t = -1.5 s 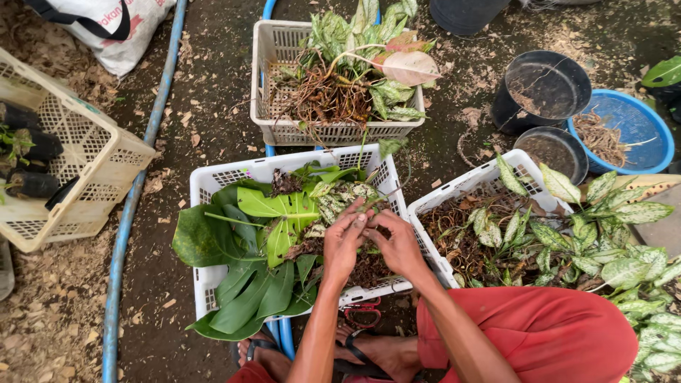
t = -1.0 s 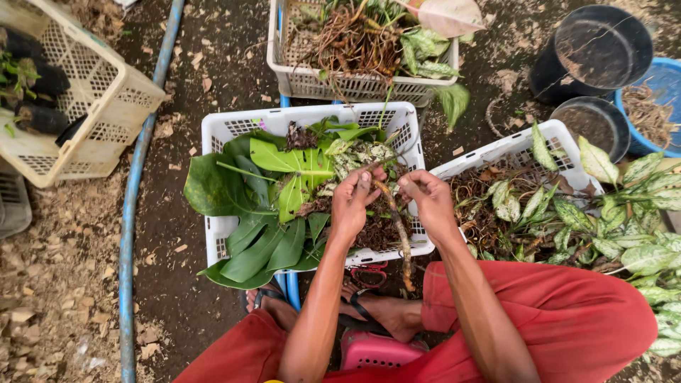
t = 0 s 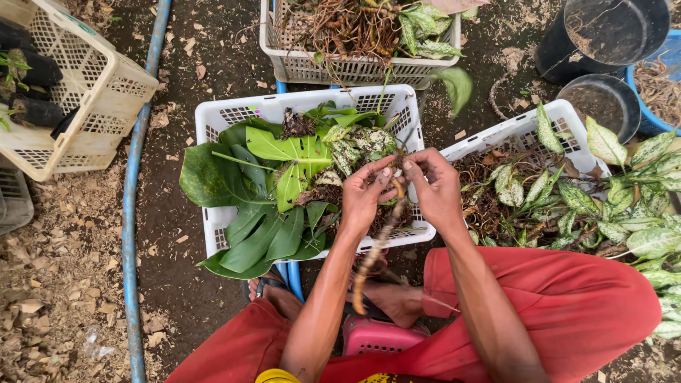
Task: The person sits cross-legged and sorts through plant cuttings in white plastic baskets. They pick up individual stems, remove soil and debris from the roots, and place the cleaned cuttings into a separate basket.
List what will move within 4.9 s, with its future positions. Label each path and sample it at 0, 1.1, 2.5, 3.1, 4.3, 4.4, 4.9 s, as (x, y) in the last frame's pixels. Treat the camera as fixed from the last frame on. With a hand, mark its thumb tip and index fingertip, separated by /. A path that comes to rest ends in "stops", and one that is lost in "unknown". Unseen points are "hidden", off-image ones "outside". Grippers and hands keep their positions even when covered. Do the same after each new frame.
plant cutting with long brown stem and variegated leaf: (400, 183) (393, 191) (391, 165) (390, 161) (399, 169) stops
left hand: (390, 172)/(393, 158) (384, 171)/(383, 162) (363, 149)/(359, 143) (363, 150)/(360, 144) (399, 176)/(401, 172) (395, 175)/(398, 171) (391, 173)/(392, 166)
right hand: (406, 167)/(404, 164) (407, 170)/(403, 162) (394, 178)/(396, 171) (378, 193)/(398, 177) (413, 183)/(412, 174) (413, 184)/(411, 173) (403, 177)/(399, 168)

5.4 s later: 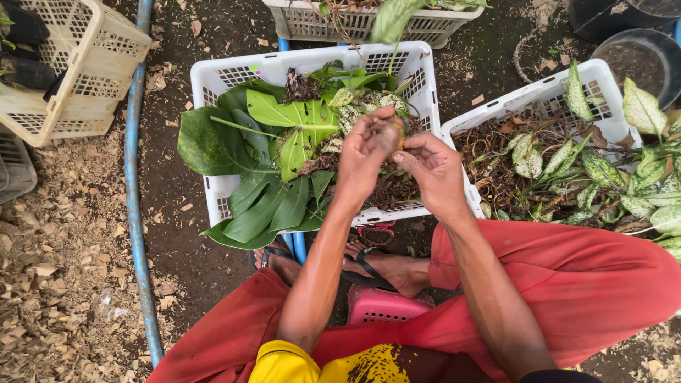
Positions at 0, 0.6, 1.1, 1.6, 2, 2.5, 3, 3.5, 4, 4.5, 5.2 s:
plant cutting with long brown stem and variegated leaf: (398, 133) (391, 128) (394, 125) (392, 125) (396, 123) (376, 122) (369, 124) (373, 116) (383, 135) (381, 139) (372, 134)
left hand: (389, 131)/(391, 118) (384, 133)/(386, 131) (384, 132)/(387, 127) (390, 135)/(390, 127) (397, 141)/(392, 128) (382, 135)/(379, 125) (387, 139)/(383, 127) (386, 134)/(389, 116) (395, 139)/(399, 118) (391, 144)/(395, 118) (389, 139)/(398, 124)
right hand: (397, 156)/(397, 147) (396, 159)/(400, 148) (399, 155)/(401, 143) (410, 151)/(405, 144) (407, 148)/(404, 146) (401, 156)/(402, 149) (397, 166)/(400, 150) (409, 163)/(408, 151) (411, 155)/(414, 149) (416, 146)/(417, 144) (412, 152)/(414, 139)

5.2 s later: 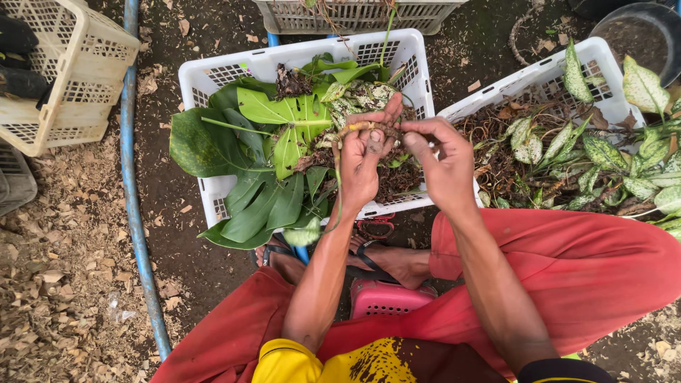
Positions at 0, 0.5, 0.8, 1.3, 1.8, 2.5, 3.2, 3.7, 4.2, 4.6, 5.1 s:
plant cutting with long brown stem and variegated leaf: (362, 127) (368, 130) (369, 128) (368, 127) (369, 127) (374, 129) (378, 107) (385, 102) (397, 102) (371, 101) (376, 98)
left hand: (379, 131)/(388, 115) (386, 131)/(399, 123) (390, 135)/(400, 124) (387, 131)/(398, 120) (386, 129)/(399, 122) (394, 132)/(412, 116) (386, 129)/(389, 114) (398, 137)/(394, 127) (391, 139)/(391, 123) (371, 134)/(370, 122) (383, 131)/(381, 121)
right hand: (404, 143)/(405, 130) (419, 129)/(418, 129) (404, 142)/(409, 138) (397, 148)/(403, 137) (408, 136)/(406, 134) (409, 137)/(410, 140) (391, 150)/(405, 145) (397, 145)/(409, 139) (398, 144)/(410, 137) (381, 157)/(382, 132) (386, 156)/(387, 119)

